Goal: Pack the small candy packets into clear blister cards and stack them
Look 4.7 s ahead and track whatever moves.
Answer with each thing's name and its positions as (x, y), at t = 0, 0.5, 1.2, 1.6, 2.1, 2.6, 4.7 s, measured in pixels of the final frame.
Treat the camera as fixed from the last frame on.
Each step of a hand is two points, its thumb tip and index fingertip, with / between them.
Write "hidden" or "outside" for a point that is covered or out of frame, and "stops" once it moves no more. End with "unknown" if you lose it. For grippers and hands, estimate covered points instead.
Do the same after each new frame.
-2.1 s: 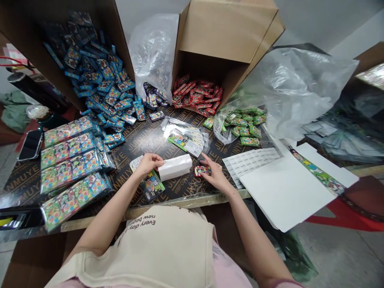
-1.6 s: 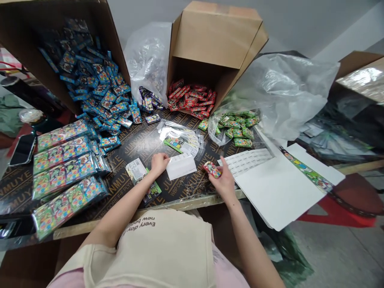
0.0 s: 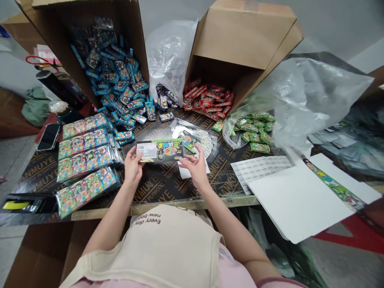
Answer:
filled clear printed candy sleeve: (160, 150) (165, 183) (165, 183) (164, 182) (163, 183) (162, 183) hidden
left hand: (144, 153)/(138, 148) (169, 167)/(168, 161) (170, 167)/(169, 165) (169, 168)/(168, 169) (160, 166)/(165, 167) (161, 168)/(161, 168) (140, 189)/(139, 154)
right hand: (184, 156)/(195, 145) (171, 166)/(175, 146) (173, 162)/(175, 150) (173, 165)/(170, 157) (166, 152)/(172, 153) (160, 163)/(159, 151) (189, 148)/(190, 142)

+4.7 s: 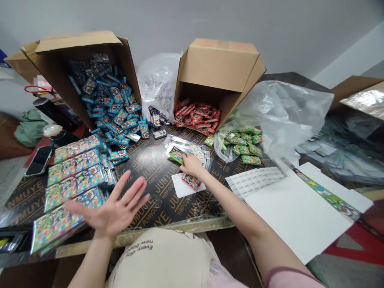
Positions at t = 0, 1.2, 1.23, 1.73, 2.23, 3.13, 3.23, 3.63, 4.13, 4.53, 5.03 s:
clear sleeve with green printed card: (179, 158) (148, 200) (147, 201) (147, 194) (152, 192) (162, 202) (163, 203) (165, 207) stops
left hand: (130, 217)/(131, 176) (153, 189)/(164, 177) (154, 190)/(163, 176) (150, 182)/(154, 183) (149, 176)/(148, 186) (152, 183)/(157, 184) (154, 182)/(157, 184) (161, 191)/(161, 191) (161, 199)/(162, 197) (162, 191)/(162, 193) (156, 192)/(158, 194)
right hand: (183, 165)/(184, 158) (153, 178)/(160, 179) (153, 179)/(160, 180) (159, 173)/(160, 162) (155, 194)/(152, 185) (167, 177)/(165, 176) (166, 180)/(166, 178) (171, 184)/(169, 183) (172, 191)/(168, 188) (170, 187)/(168, 188) (177, 191)/(175, 175)

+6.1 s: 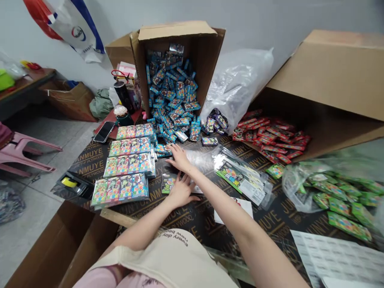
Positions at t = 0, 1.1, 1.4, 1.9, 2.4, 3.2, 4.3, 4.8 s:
clear sleeve with green printed card: (178, 186) (177, 191) (185, 189) (192, 191) (185, 191) (181, 187) (185, 191) (185, 190)
bunch of blue candy packets: (164, 150) (204, 190) (222, 192) (215, 197) hidden hidden hidden hidden
purple candy packets: (209, 142) (209, 142) (209, 142) (209, 142) (209, 142) (212, 162) hidden hidden
left hand: (200, 200)/(197, 181) (208, 192)/(198, 176) (194, 206)/(197, 177) (194, 203)/(196, 172) (192, 204)/(198, 176) (199, 201)/(205, 178) stops
right hand: (166, 160)/(167, 146) (207, 205)/(213, 177) (218, 200)/(223, 181) (213, 208)/(218, 184) (224, 174)/(228, 166) (208, 169)/(217, 149) (251, 161)/(260, 151) (272, 156)/(274, 147)

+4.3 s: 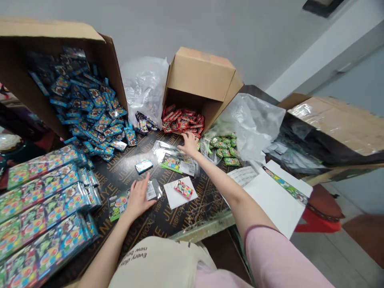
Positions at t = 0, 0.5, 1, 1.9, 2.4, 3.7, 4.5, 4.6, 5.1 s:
clear sleeve with green printed card: (136, 199) (136, 198) (135, 198) (134, 201) (142, 204) (136, 202) (139, 210) (136, 209) (138, 202)
bunch of red candy packets: hidden (192, 133) (176, 145) (168, 189) (164, 198) hidden hidden hidden hidden
bunch of green candy packets: hidden hidden hidden (201, 152) (201, 152) (199, 146) (185, 169) (174, 190) (172, 191)
left hand: (154, 198)/(149, 173) (154, 197)/(152, 174) (154, 199)/(152, 175) (152, 198)/(149, 185) (149, 213)/(144, 181) (150, 206)/(148, 187) (164, 193)/(164, 186) (166, 186)/(171, 188) (153, 209)/(150, 184)
right hand: (179, 146)/(182, 136) (190, 137)/(189, 130) (176, 146)/(175, 145) (169, 200)/(164, 180) (165, 213)/(160, 183) (196, 147)/(195, 139) (185, 179)/(186, 147) (176, 203)/(173, 164) (173, 199)/(171, 177)

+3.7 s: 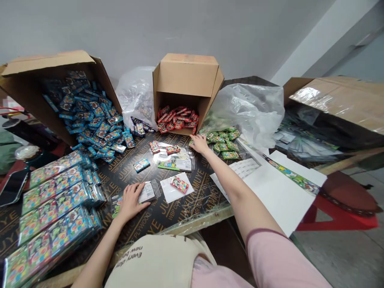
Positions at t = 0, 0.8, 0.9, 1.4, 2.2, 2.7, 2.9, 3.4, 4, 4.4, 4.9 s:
clear sleeve with green printed card: (134, 198) (132, 200) (129, 199) (134, 196) (147, 196) (151, 206) (151, 207) (152, 207) (153, 207) (154, 207) (150, 208)
bunch of green candy packets: (194, 142) (169, 161) (158, 179) (160, 182) (146, 176) hidden hidden hidden hidden hidden hidden
left hand: (148, 201)/(145, 183) (154, 185)/(157, 181) (155, 178)/(162, 181) (148, 203)/(146, 180) (145, 185)/(139, 176) (142, 186)/(142, 183) (144, 186)/(144, 186) (148, 188)/(147, 188) (143, 189)/(149, 188) (146, 189)/(150, 188) (145, 191)/(144, 193)
right hand: (191, 144)/(191, 137) (171, 171)/(173, 143) (162, 193)/(161, 159) (165, 192)/(161, 171) (156, 171)/(158, 162) (156, 181)/(154, 171) (155, 182)/(153, 179) (153, 184)/(156, 185) (167, 179)/(167, 180) (169, 177)/(167, 179) (146, 186)/(149, 185)

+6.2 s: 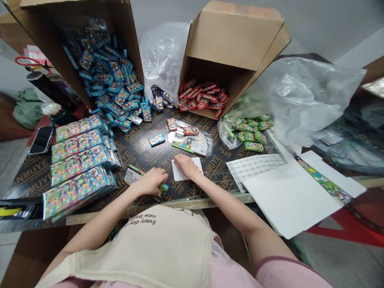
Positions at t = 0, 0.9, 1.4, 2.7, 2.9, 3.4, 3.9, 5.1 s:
clear sleeve with green printed card: (146, 181) (159, 183) (158, 183) (137, 144) (133, 137) stops
clear sleeve with green printed card: hidden hidden hidden (189, 144) (189, 144) (188, 142) (155, 168) (156, 169)
left hand: (161, 193)/(165, 183) (158, 165)/(157, 166) (156, 166)/(154, 166) (159, 167)/(155, 153) (160, 154)/(153, 142) (161, 153)/(158, 148) (155, 154)/(171, 154) (153, 155)/(150, 166)
right hand: (177, 161)/(175, 163) (165, 156)/(168, 154) (155, 164)/(160, 161) (189, 159)/(187, 157) (191, 154)/(190, 150) (192, 145)/(188, 141) (167, 154)/(161, 146) (161, 164)/(159, 159)

